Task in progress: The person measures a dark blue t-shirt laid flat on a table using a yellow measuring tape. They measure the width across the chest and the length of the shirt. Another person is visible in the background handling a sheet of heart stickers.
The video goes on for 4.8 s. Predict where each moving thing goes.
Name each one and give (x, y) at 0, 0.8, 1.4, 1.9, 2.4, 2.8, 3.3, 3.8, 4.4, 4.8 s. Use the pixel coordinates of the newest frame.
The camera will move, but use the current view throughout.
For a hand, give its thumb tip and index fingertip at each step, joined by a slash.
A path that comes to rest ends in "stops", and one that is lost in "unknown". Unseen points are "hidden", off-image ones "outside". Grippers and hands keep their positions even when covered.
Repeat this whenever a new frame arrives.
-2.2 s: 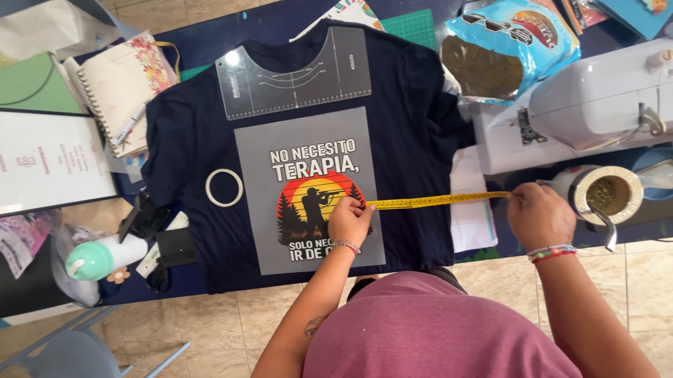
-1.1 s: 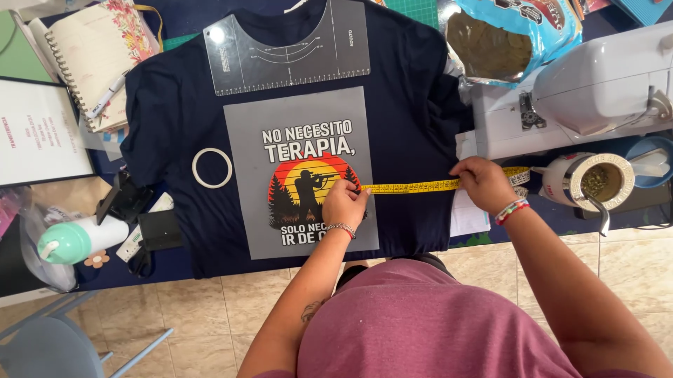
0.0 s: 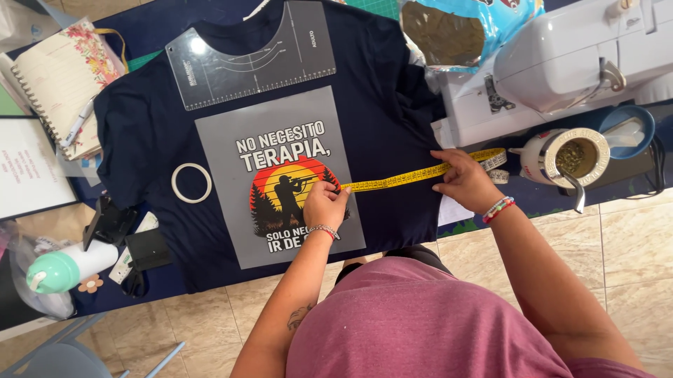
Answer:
yellow measuring tape: (419, 175) (387, 186) (420, 179) (397, 181) stops
thin white roll of adhesive tape: (190, 183) (190, 183) (190, 183) (190, 183) (190, 183) (190, 183) (190, 183) (193, 181) (136, 173) (139, 174)
left hand: (350, 191)/(335, 192) (349, 192)/(344, 193) (222, 208)/(214, 204) (229, 202)/(227, 201) (224, 201)/(226, 201) (222, 203)/(224, 203) (226, 202)/(226, 203) (201, 203)/(196, 190) (146, 176)/(149, 160) (184, 172)/(155, 133)
right hand: (438, 188)/(433, 151) (404, 190)/(392, 177) (380, 191)/(369, 181) (358, 201)/(366, 186) (360, 193)/(363, 187) (358, 194)/(361, 188) (363, 193)/(367, 188) (354, 196)/(359, 192) (372, 154)/(371, 147) (362, 120)/(377, 80)

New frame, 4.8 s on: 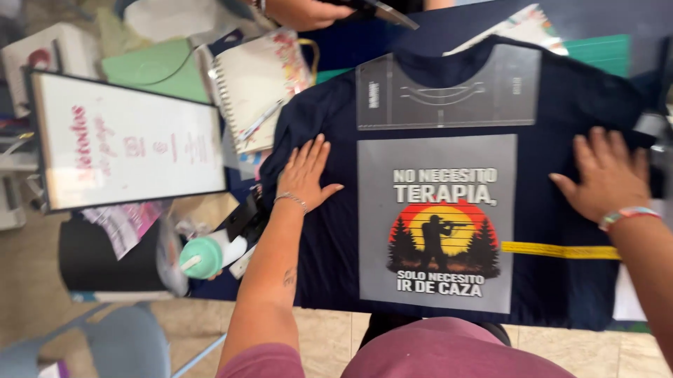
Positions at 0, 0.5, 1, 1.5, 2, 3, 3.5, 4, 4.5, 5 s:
yellow measuring tape: (573, 252) (573, 252) (641, 254) (646, 313) (469, 305) (403, 257) (405, 254) (397, 265) (401, 258) (401, 251)
left hand: (340, 186)/(326, 143) (339, 192)/(328, 145) (406, 265)/(402, 243) (532, 324)/(529, 307) (388, 301)/(387, 300) (304, 260)/(303, 260) (311, 256)/(308, 257) (293, 246)/(292, 245) (297, 241)/(298, 239) (300, 232)/(300, 231)
right hand: (553, 176)/(580, 137) (563, 184)/(582, 145) (555, 261)/(557, 247) (528, 321)/(522, 316) (520, 312)/(515, 303) (502, 277)/(502, 284) (493, 288)/(495, 288) (500, 279)/(506, 280) (497, 268)/(504, 265) (501, 253)/(510, 253)

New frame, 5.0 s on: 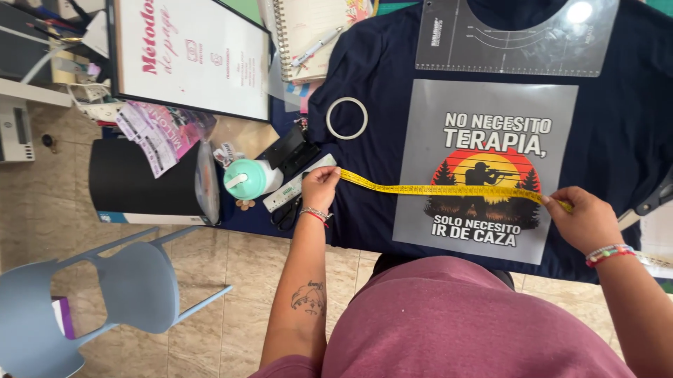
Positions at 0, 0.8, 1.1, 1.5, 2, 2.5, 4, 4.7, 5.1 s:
yellow measuring tape: (444, 190) (442, 186) (438, 184) (436, 182) (435, 181) (434, 182) (427, 180) (435, 183) (436, 182)
left hand: (338, 169)/(337, 168) (336, 173)/(333, 164) (333, 168)/(326, 163) stops
right hand: (544, 201)/(551, 203) (539, 194)/(546, 198) (537, 194)/(543, 198) (533, 192)/(542, 200) (530, 191)/(542, 201) (529, 191)/(543, 202) (528, 193)/(538, 195) (528, 194)/(543, 196) (531, 196)/(544, 196)

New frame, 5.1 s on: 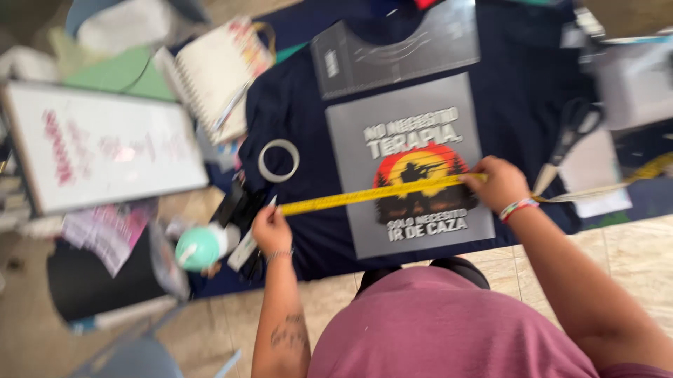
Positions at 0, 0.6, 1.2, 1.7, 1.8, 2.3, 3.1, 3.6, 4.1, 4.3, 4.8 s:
yellow measuring tape: (379, 192) (461, 194) (537, 223) (567, 228) (573, 210) (573, 126) (513, 150) (518, 170) (531, 164) (529, 164) (526, 158)
black-handled scissors: (564, 147) (564, 133) (648, 188) (657, 192) stops
left hand: (278, 209)/(273, 207) (356, 216)/(357, 215) (425, 211)/(426, 208) (425, 199)/(424, 194) (416, 197)/(414, 192) (448, 192)/(445, 189) (464, 194)/(462, 190) (461, 191)/(460, 190) (475, 168)/(473, 167) stops
right hand: (463, 178)/(474, 174) (534, 172)/(562, 163) (629, 219)/(632, 214) outside outside outside (563, 147)/(550, 142) (560, 151)/(568, 148) (577, 157)/(572, 139) (581, 169)/(567, 139) (582, 151)/(568, 141)

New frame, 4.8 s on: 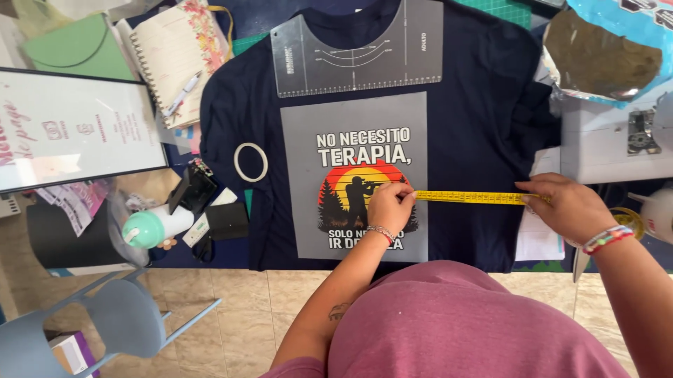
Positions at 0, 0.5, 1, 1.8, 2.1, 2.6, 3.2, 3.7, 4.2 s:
yellow measuring tape: (469, 196) (474, 198) (478, 198) (482, 198) (485, 197) (492, 200) (500, 198) (503, 199) (505, 199)
left hand: (413, 193)/(414, 195) (424, 218)/(429, 203) (428, 232)/(425, 203) (433, 237)/(426, 204) stops
right hand: (526, 200)/(518, 185) (522, 201)/(514, 184) (536, 202)/(518, 181) (529, 209)/(524, 180) (539, 208)/(537, 177) (548, 227)/(569, 223) (508, 217)/(524, 214) (520, 212)/(529, 213) (530, 210)/(541, 211)

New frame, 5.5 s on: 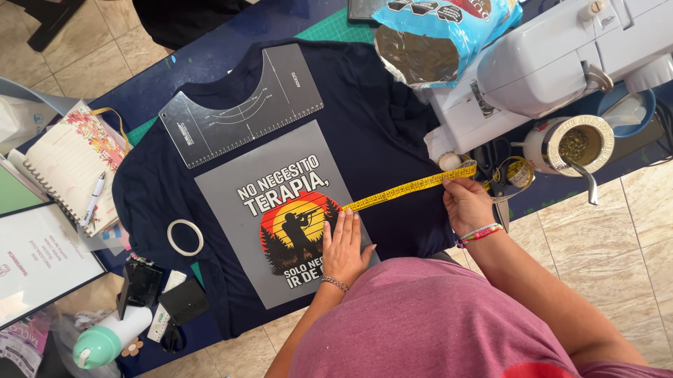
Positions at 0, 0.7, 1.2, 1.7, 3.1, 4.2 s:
yellow measuring tape: (421, 184) (418, 185) (416, 186) (416, 185) (414, 189) (346, 226)
left hand: (376, 245)/(357, 215) (375, 246)/(357, 216) (375, 246)/(357, 216) (376, 245)/(358, 214) (363, 225)/(354, 214) (245, 276)/(246, 272)
right hand: (442, 178)/(453, 180) (448, 177)/(466, 180) (446, 175)/(473, 176) (449, 173)/(476, 174) (449, 172)/(475, 173) (332, 259)/(325, 239)

